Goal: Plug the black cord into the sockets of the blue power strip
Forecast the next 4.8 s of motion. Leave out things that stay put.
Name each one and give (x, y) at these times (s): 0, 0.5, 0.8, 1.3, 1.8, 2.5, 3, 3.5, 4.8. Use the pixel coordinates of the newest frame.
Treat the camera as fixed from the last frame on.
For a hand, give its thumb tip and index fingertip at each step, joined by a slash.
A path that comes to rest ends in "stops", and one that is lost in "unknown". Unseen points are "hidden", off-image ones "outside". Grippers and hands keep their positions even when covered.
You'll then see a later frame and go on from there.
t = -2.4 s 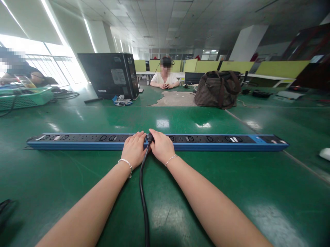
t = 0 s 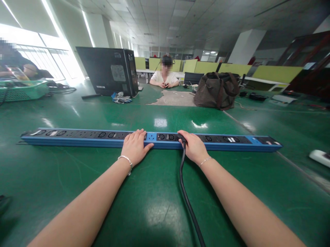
black power cord with plug: (182, 139) (182, 138) (182, 138) (182, 138) (198, 124) (224, 135) (222, 138) stops
right hand: (181, 140)/(177, 133) (181, 140)/(177, 133) (181, 140)/(177, 133) (181, 139)/(177, 133) (195, 127)/(194, 119) (221, 136)/(218, 131) (219, 140)/(215, 135) (218, 141)/(216, 135) (218, 138)/(215, 134)

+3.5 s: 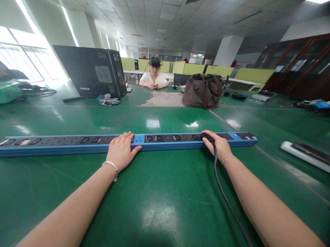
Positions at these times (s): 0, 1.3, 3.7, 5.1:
black power cord with plug: (208, 137) (207, 137) (231, 134) (253, 129)
right hand: (204, 139)/(202, 133) (203, 137)/(201, 133) (228, 134)/(225, 133) (256, 131)/(251, 129)

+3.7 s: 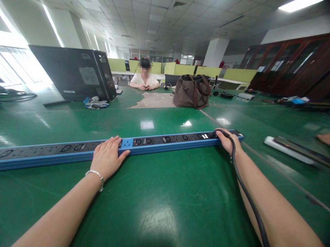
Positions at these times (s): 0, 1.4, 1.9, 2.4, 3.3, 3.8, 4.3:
black power cord with plug: (220, 132) (238, 126) (229, 131) (226, 133) stops
right hand: (217, 132)/(214, 131) (241, 128)/(237, 126) (228, 131)/(227, 131) (225, 133)/(224, 131) stops

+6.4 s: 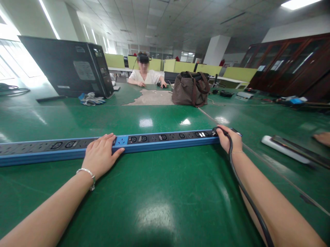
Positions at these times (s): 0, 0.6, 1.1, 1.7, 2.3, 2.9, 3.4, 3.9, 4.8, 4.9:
black power cord with plug: (218, 130) (216, 131) (216, 132) (217, 131) (217, 132) (204, 128) (194, 131) (193, 133) stops
right hand: (218, 130)/(217, 127) (216, 133)/(215, 128) (216, 134)/(215, 128) (216, 133)/(215, 129) (216, 132)/(216, 132) (206, 126)/(205, 123) (194, 130)/(192, 127) (192, 134)/(190, 129) stops

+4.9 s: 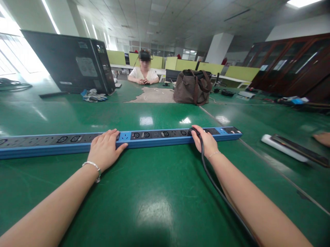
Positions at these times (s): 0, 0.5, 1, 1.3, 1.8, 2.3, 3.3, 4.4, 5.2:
black power cord with plug: (194, 131) (193, 131) (203, 123) (183, 127) (160, 129) (157, 131) (155, 133) (157, 134) (170, 116)
right hand: (193, 132)/(192, 127) (193, 132)/(191, 127) (206, 123)/(204, 118) (186, 126)/(183, 122) (158, 128)/(156, 124) (155, 131)/(155, 126) (154, 133)/(154, 129) (155, 135)/(153, 129) (166, 118)/(167, 111)

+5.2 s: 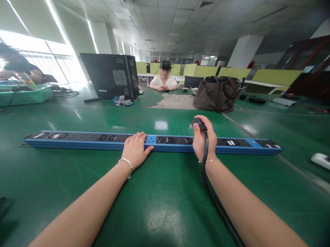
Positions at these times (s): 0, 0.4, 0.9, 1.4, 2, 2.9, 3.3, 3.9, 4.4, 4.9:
black power cord with plug: (198, 123) (175, 139) (147, 135) (148, 137) (151, 137) (147, 160) (147, 160) (146, 153) (152, 137) (151, 137)
left hand: (152, 146)/(147, 135) (153, 143)/(148, 133) (150, 136)/(149, 132) (149, 135)/(148, 133) (154, 136)/(153, 136) (155, 139)/(154, 137) (156, 139)/(154, 138) (158, 138)/(152, 132) (153, 138)/(151, 134) (153, 137)/(151, 133)
right hand: (195, 125)/(194, 119) (172, 141)/(172, 129) (172, 143)/(170, 133) (175, 141)/(172, 136) (175, 141)/(171, 139) (176, 142)/(172, 140) stops

